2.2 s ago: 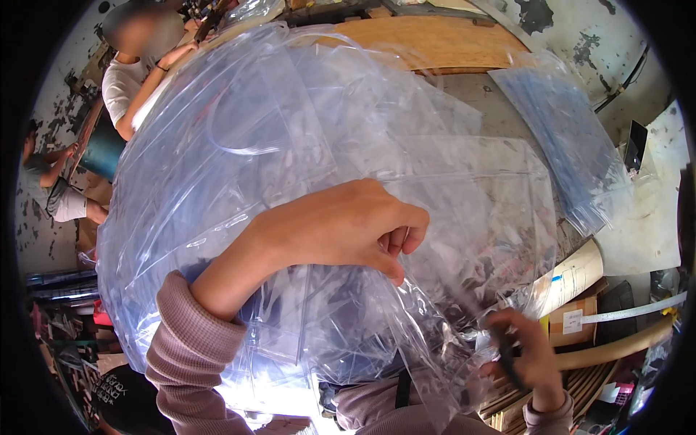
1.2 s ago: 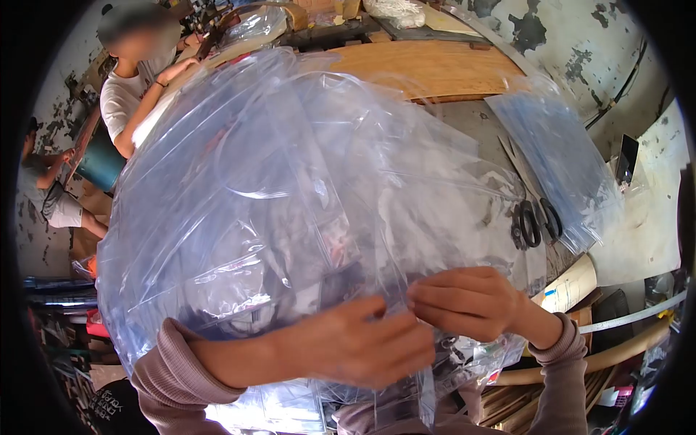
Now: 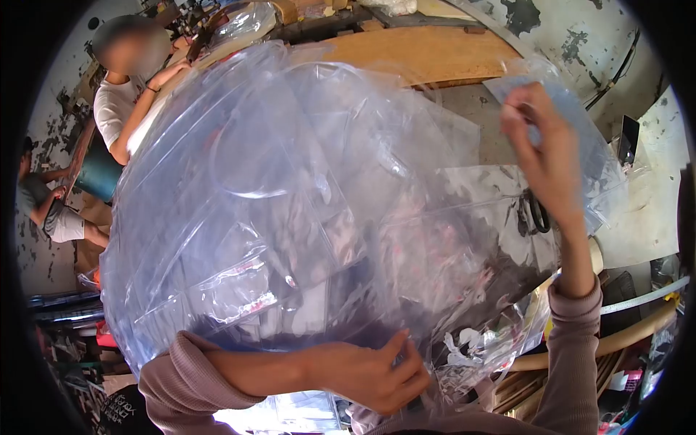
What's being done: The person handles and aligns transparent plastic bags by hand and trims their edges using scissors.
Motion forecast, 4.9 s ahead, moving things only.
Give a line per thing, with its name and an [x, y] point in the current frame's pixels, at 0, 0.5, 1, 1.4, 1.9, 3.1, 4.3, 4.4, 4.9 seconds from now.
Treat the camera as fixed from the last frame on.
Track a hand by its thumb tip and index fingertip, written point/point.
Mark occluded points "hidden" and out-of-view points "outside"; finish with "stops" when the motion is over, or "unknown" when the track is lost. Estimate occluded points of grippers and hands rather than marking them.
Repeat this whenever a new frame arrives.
clear plastic bag with handles: [468, 272] [468, 271] [490, 271] [489, 268] [498, 280] [435, 239] [421, 227] [418, 228] [406, 225]
left hand: [403, 377]/[403, 362] [390, 323]/[389, 313] [391, 329]/[382, 327] [392, 325]/[381, 327] [328, 375]/[337, 396] [494, 323]/[462, 315] [445, 320]/[438, 332] [445, 321]/[437, 333] [454, 324]/[447, 330]
right hand: [509, 110]/[513, 111] [606, 270]/[605, 280] [566, 276]/[571, 271] [550, 282]/[554, 278] [534, 295]/[539, 287] [489, 335]/[487, 301] [494, 309]/[497, 303] [493, 309]/[497, 304] [497, 313]/[499, 296]

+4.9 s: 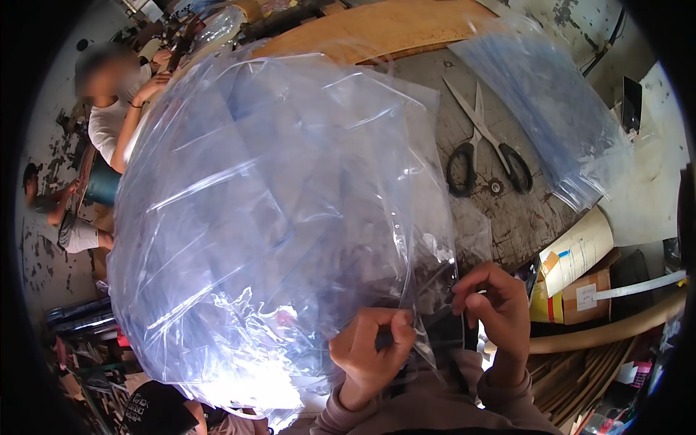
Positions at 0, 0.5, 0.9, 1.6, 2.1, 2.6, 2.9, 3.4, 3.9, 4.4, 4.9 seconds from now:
clear plastic bag with handles: [304, 207] [382, 207] [366, 217] [397, 216] [493, 321] [640, 309] [595, 81] [548, 100] stops
clear plastic bag with handles: [191, 208] [191, 208] [191, 208] [191, 208] [191, 208] [191, 208] [191, 208] [191, 208] [208, 236] [306, 205] [286, 195]
left hand: [402, 311]/[395, 317] [409, 386]/[400, 368] [344, 362]/[328, 352] [327, 373]/[307, 359] [412, 392]/[415, 391] [536, 401]/[558, 385] [507, 383]/[516, 365] [180, 343]/[156, 322] [186, 333]/[173, 316] [365, 341]/[361, 337] [380, 328]/[352, 302]
right hand: [455, 302]/[460, 281] [507, 235]/[516, 199] [486, 281]/[505, 243] [491, 314]/[490, 306] [614, 332]/[615, 326] unknown

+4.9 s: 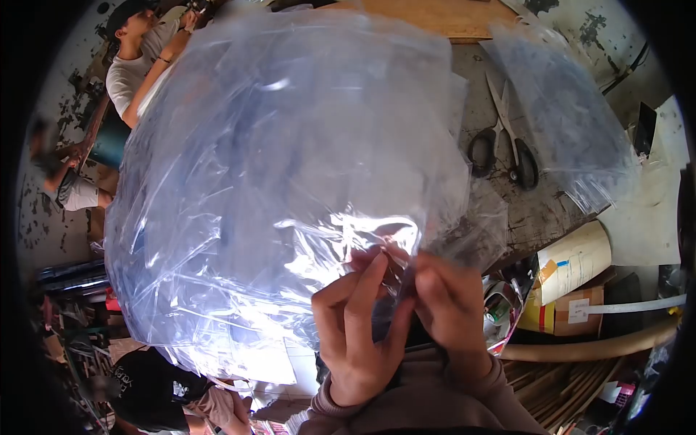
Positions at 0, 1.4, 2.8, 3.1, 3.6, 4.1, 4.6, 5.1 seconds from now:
clear plastic bag with handles: [315, 152] [318, 181] [366, 193] [368, 199] [404, 196] [415, 184] [414, 179] [418, 192]
left hand: [401, 295]/[383, 258] [384, 336]/[366, 307] [391, 343]/[329, 349] [337, 350]/[306, 339] [387, 347]/[402, 333] [401, 338]/[415, 317] [406, 334]/[416, 315] [407, 336]/[415, 317]
right hand: [418, 271]/[389, 244] [489, 227]/[492, 195] [391, 306]/[396, 297] [397, 301]/[399, 295] [410, 293]/[411, 287] [414, 291]/[415, 285] stops

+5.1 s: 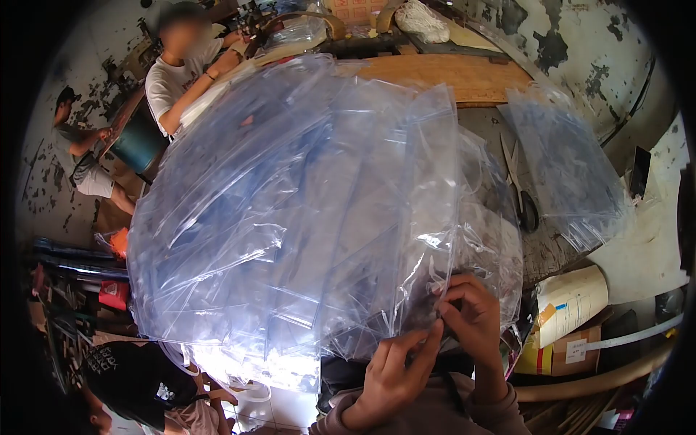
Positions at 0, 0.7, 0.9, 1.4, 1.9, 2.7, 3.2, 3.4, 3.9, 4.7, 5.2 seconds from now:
clear plastic bag with handles: [446, 228] [448, 236] [440, 241] [424, 242] [452, 304] [666, 312] [602, 204] [565, 169] stops
clear plastic bag with handles: hidden hidden hidden hidden hidden [250, 148] [250, 148] [250, 148] [244, 163] [359, 207] [373, 208]
left hand: [428, 349]/[438, 328] [400, 401]/[403, 379] outside [316, 387]/[322, 327] [280, 402]/[289, 355] [315, 424]/[332, 386] unknown
right hand: [438, 307]/[438, 303] [437, 306]/[438, 301] [437, 310]/[436, 303] [435, 349]/[423, 320] [494, 387]/[475, 377] unknown

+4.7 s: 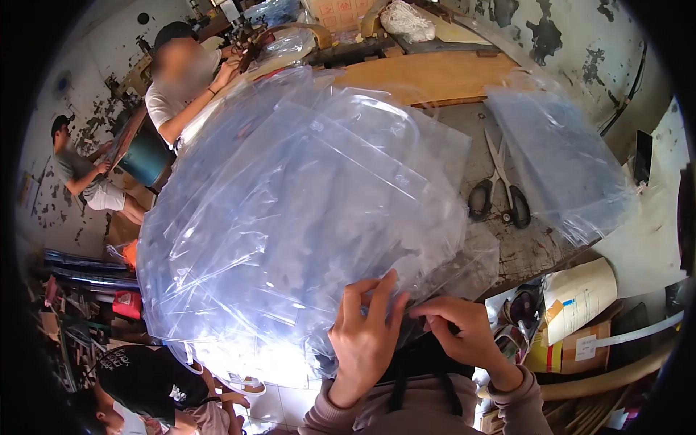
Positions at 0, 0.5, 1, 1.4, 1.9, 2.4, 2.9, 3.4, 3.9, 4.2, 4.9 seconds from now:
clear plastic bag with handles: [343, 212] [355, 212] [364, 224] [393, 222] [397, 220] [403, 222] [407, 219] [410, 221] [445, 225] stops
left hand: [400, 297]/[392, 275] [389, 355]/[390, 324] [418, 376]/[425, 349] [330, 340]/[293, 316] [337, 342]/[331, 323] [362, 344]/[371, 322] [379, 342]/[378, 319] [391, 348]/[386, 321] [382, 344]/[372, 320] [375, 335]/[362, 307] [370, 333]/[360, 314]
right hand: [433, 319]/[419, 310] [419, 323]/[405, 304] [468, 305]/[469, 281] [499, 270]/[496, 264] [482, 269]/[478, 262] [482, 269]/[478, 261] [482, 269]/[479, 262] [475, 274]/[477, 259] [422, 292]/[427, 278] stops

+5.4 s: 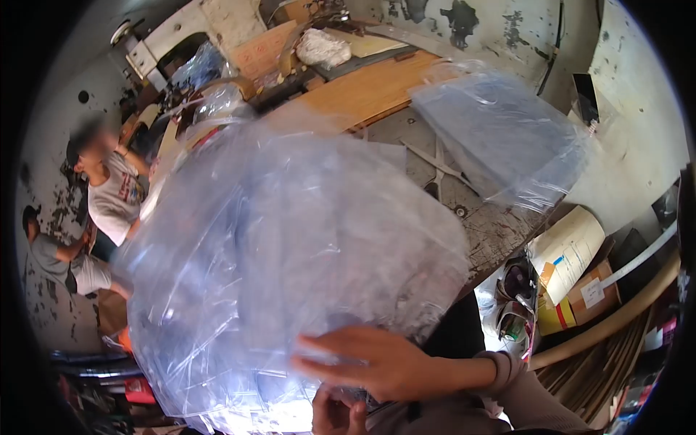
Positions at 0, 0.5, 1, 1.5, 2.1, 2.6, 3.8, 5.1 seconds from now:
black-handled scissors: [439, 170] [439, 170] [439, 170] [439, 170] [439, 170] [439, 170] [440, 170] [458, 218]
clear plastic bag with handles: [348, 245] [286, 284] [270, 269] [258, 267] [265, 271] [269, 264] [268, 262] [259, 272]
left hand: [359, 400]/[329, 379] [431, 415]/[419, 392] [403, 376]/[385, 344] [393, 361]/[361, 324] [393, 360]/[360, 320] [397, 354]/[351, 320] [388, 364]/[364, 340] [366, 367]/[363, 337]
right hand: [340, 384]/[304, 358] [289, 289]/[279, 272] [305, 244]/[291, 207] [323, 245]/[307, 193] [389, 326]/[373, 297] [398, 344]/[393, 328] [438, 202]/[457, 175] [476, 248]/[468, 214]

